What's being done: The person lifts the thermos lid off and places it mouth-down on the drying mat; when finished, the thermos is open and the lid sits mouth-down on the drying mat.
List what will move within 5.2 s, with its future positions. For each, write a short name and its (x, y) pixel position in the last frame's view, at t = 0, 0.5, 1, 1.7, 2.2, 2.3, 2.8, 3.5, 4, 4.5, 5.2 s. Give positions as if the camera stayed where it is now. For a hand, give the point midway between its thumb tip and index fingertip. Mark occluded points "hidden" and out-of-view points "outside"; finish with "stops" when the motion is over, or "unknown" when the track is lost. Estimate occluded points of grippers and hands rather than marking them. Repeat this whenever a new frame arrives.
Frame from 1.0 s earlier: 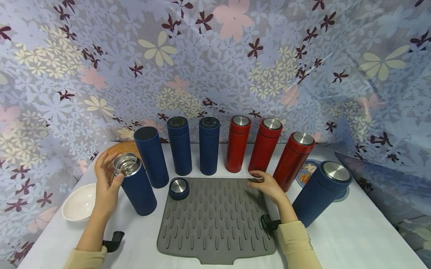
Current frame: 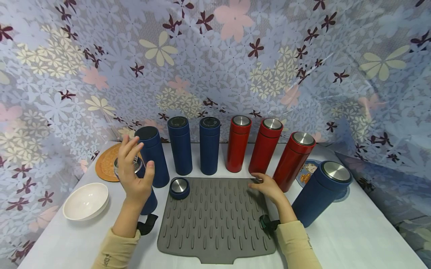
blue thermos body: (156, 163) (156, 163) (156, 163) (155, 162) (155, 163) (155, 163) (159, 159) (176, 159) (192, 165) (195, 169) (194, 173)
blue thermos lid with black top: (148, 137) (148, 137) (148, 137) (148, 137) (148, 138) (147, 138) (155, 135) (175, 134) (208, 143) (227, 156) (235, 168)
left hand: (154, 152) (178, 149) (175, 146) (160, 149) (157, 150) (158, 150) (164, 147) (182, 149) (204, 156) (214, 163) (218, 172)

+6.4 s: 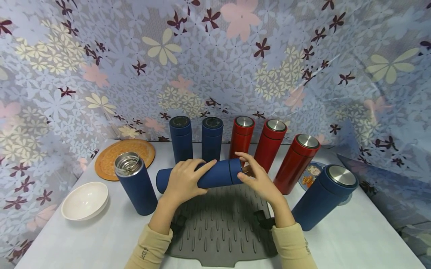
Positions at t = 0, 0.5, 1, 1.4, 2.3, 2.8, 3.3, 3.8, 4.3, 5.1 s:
right hand: (240, 163) (240, 167) (239, 170) (240, 171) (242, 170) (242, 168) (243, 168) (243, 173) (245, 167) (243, 168)

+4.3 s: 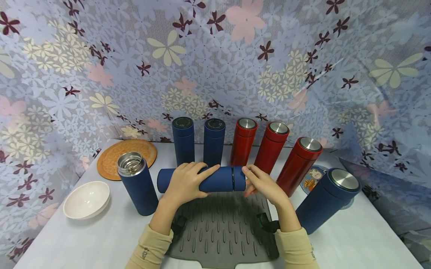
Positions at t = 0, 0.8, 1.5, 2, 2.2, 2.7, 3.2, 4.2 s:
blue thermos body: (195, 179) (195, 179) (195, 180) (196, 180) (196, 180) (197, 177) (186, 161) (166, 162)
blue thermos lid with black top: (240, 179) (240, 178) (240, 179) (241, 178) (242, 179) (248, 173) stops
left hand: (220, 180) (220, 180) (221, 180) (221, 180) (221, 180) (219, 175) (199, 157) (173, 153)
right hand: (247, 169) (245, 170) (243, 170) (243, 176) (244, 179) (251, 178) stops

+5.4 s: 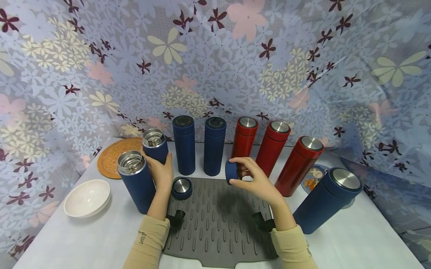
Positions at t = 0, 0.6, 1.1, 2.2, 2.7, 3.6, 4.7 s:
blue thermos lid with black top: (232, 173) (207, 180) (200, 185) (200, 190) (202, 192) stops
left hand: (162, 148) (162, 149) (164, 149) (166, 149) (173, 148) (187, 145) (192, 139)
right hand: (235, 169) (208, 178) (203, 183) (203, 188) (207, 182) (250, 172) (260, 182)

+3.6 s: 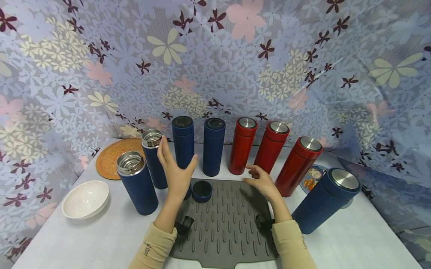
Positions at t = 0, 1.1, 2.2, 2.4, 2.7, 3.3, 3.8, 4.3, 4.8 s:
blue thermos body: (185, 152) (185, 152) (186, 152) (186, 152) (187, 151) (188, 157) (199, 166) (201, 171) (201, 173)
blue thermos lid with black top: (182, 126) (182, 126) (182, 126) (183, 128) (176, 129) (169, 134) (196, 142) (232, 161) (242, 171)
left hand: (186, 145) (191, 140) (189, 139) (190, 140) (188, 140) (188, 147) (204, 154) (222, 165) (228, 172)
right hand: (249, 172) (259, 182) (259, 185) (259, 184) (259, 184) (259, 184) (252, 171) (250, 159) (247, 158)

